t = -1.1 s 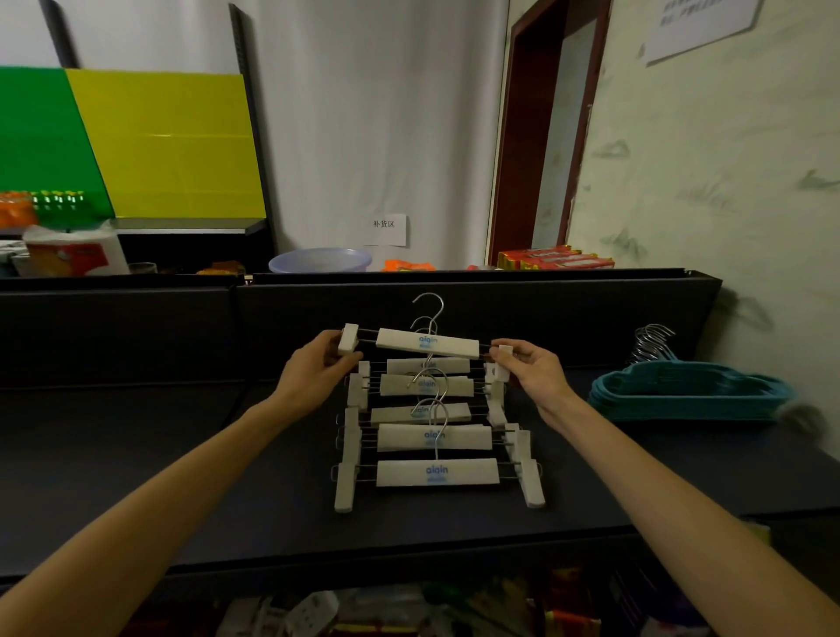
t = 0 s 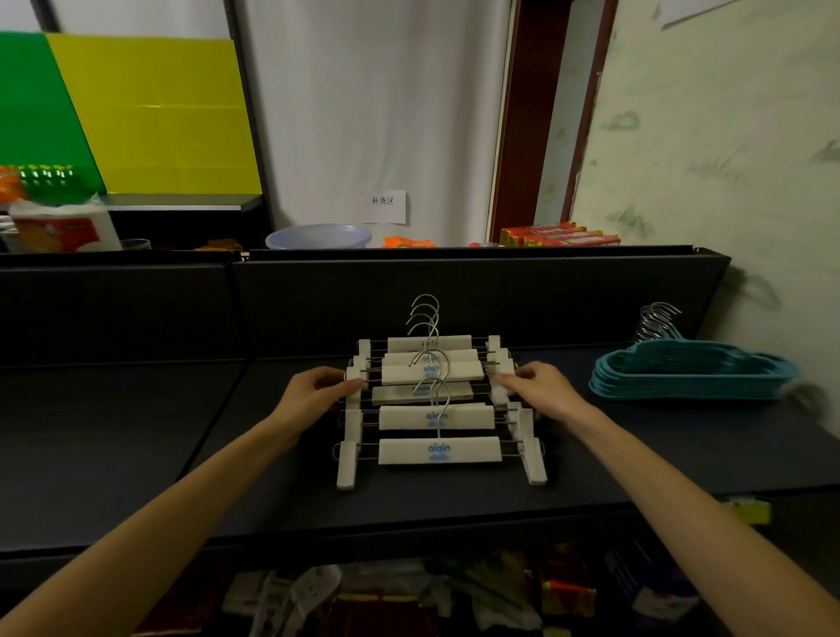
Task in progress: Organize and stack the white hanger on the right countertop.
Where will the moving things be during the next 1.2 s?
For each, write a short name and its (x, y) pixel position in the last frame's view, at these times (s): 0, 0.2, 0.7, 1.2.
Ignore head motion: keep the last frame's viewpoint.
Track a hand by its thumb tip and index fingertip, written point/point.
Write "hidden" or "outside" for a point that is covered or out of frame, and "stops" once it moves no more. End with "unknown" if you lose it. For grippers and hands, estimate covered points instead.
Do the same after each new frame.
right hand: (496, 372)/(509, 372) (495, 383)/(504, 383) (493, 398)/(502, 383) (498, 374)/(504, 375)

